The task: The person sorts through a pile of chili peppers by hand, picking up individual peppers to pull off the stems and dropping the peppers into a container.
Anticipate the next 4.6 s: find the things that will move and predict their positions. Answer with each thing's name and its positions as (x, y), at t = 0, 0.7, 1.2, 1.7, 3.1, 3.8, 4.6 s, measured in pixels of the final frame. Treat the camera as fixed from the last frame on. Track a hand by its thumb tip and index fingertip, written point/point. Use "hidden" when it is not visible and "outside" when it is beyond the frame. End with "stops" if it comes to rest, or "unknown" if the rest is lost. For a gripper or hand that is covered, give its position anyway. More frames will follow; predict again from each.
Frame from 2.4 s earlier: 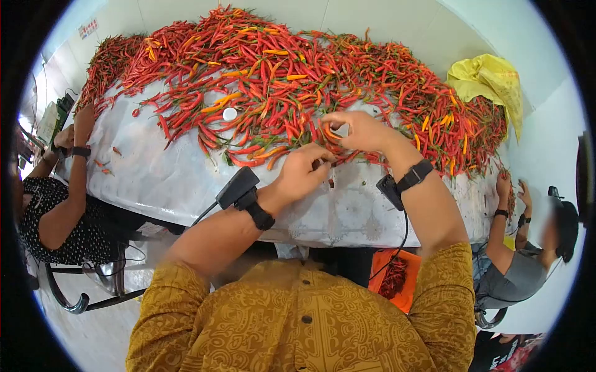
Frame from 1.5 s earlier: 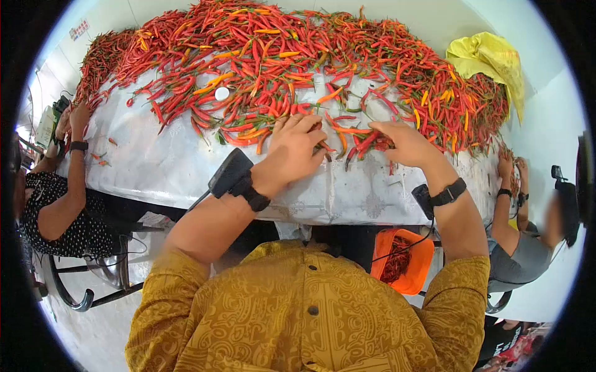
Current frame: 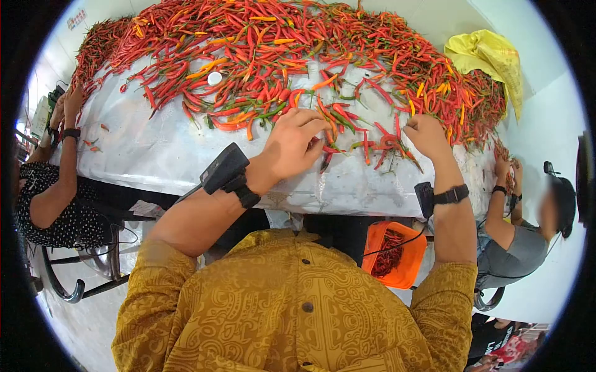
bunch of red chili peppers: hidden (417, 145) (399, 119) (402, 115) (393, 141) (419, 123) (394, 133)
left hand: (318, 141)/(328, 126) (316, 138)/(327, 126) (303, 152)/(315, 139) (304, 153)/(316, 141) unknown
right hand: (407, 132)/(410, 128) (419, 156)/(418, 147) (398, 130)/(399, 123) (401, 131)/(400, 119) (397, 150)/(396, 141) (414, 134)/(408, 121) (390, 146)/(391, 138)

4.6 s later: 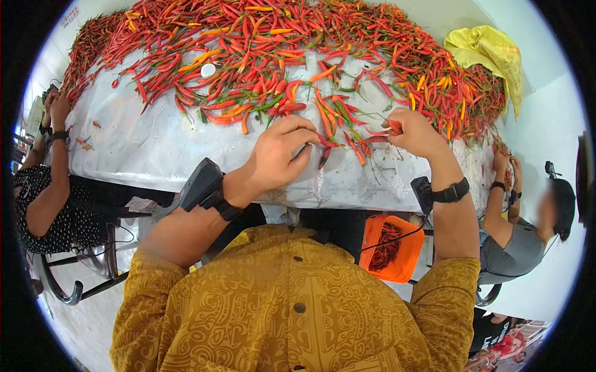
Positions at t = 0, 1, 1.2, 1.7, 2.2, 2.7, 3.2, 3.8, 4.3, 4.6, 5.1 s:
bunch of red chili peppers: (395, 127) (358, 136) (362, 138) (452, 213) hidden hidden hidden hidden hidden hidden hidden
right hand: (391, 141)/(392, 132) (357, 153)/(361, 144) (367, 152)/(371, 142) (446, 224)/(450, 222) (429, 181)/(432, 170) (389, 169)/(389, 163) (398, 145)/(398, 127) (366, 145)/(354, 131) (352, 124)/(347, 113) (351, 111)/(343, 102) (355, 105)/(353, 98)

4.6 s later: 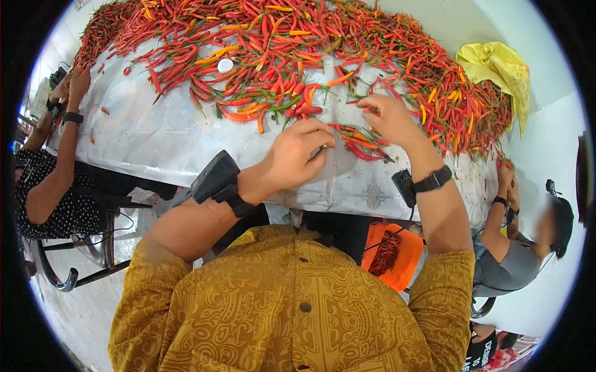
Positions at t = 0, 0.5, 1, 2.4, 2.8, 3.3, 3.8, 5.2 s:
plump red chili pepper: hidden hidden (385, 127) (385, 127) (385, 127) (389, 125) (380, 129) (366, 160)
right hand: (366, 119)/(358, 109) (369, 113)/(367, 105) (399, 110)/(397, 104) (405, 145)/(400, 137) (407, 131)/(409, 124) (389, 136)/(391, 128) (382, 140)/(383, 132) (370, 169)/(371, 161)

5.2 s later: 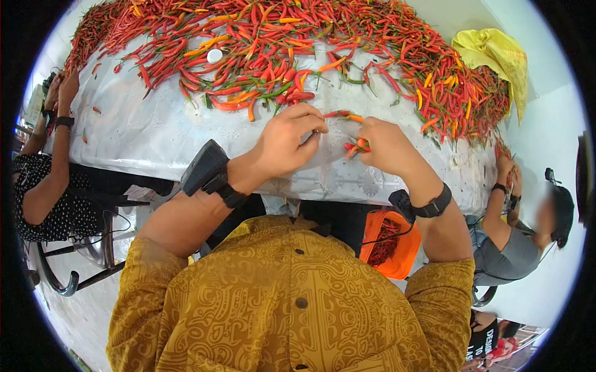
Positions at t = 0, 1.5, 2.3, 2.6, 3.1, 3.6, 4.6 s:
green chili pepper: (278, 91) (278, 91) (278, 91) (278, 91) (308, 99) (335, 107) (338, 105)
long red chili pepper: hidden hidden hidden hidden hidden (344, 147) (352, 155)
left hand: (312, 137)/(322, 130) (313, 138)/(324, 129) (316, 142)/(326, 132) (316, 142)/(327, 131) (314, 144)/(326, 131) (313, 133)/(323, 120) (323, 130)/(335, 113)
right hand: (366, 155)/(367, 146) (375, 122)/(376, 114) (376, 73)/(377, 62) (328, 47)/(323, 25) (314, 83)/(305, 58) (353, 138)/(345, 101) (401, 139)/(397, 129)

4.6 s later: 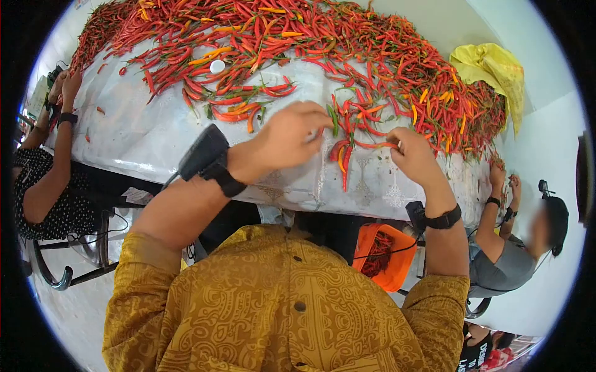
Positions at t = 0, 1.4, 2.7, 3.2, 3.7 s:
bunch of red and orange chili peppers: (384, 145) (397, 124) (387, 113) (379, 110) (391, 105)
left hand: (318, 144)/(330, 128) (306, 131)/(310, 123) stops
right hand: (393, 154)/(389, 144) (395, 133)/(395, 125) (392, 123)/(387, 112) (386, 118)/(382, 108) (390, 113)/(390, 105)

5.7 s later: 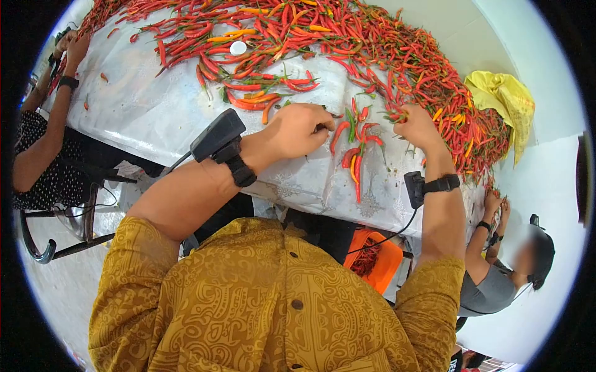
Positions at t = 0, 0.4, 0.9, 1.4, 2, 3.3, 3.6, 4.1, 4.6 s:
bunch of red and orange chili peppers: (398, 116) (382, 135) (437, 173) (410, 260) hidden hidden hidden hidden hidden
long red chili pepper: (358, 179) (358, 179) (358, 179) (358, 179) (358, 179) (368, 153) (378, 153) (384, 142) (375, 114)
yellow chili pepper: (353, 168) (353, 168) (353, 168) (353, 168) (353, 168) (363, 158) (416, 144) hidden hidden
right hand: (395, 128)/(396, 119) (382, 147)/(384, 139) (430, 181)/(433, 173) (409, 269)/(414, 263) (379, 188)/(375, 180) (369, 163)/(368, 150) (412, 148)/(416, 139) (388, 149)/(389, 140) (376, 121)/(370, 111)

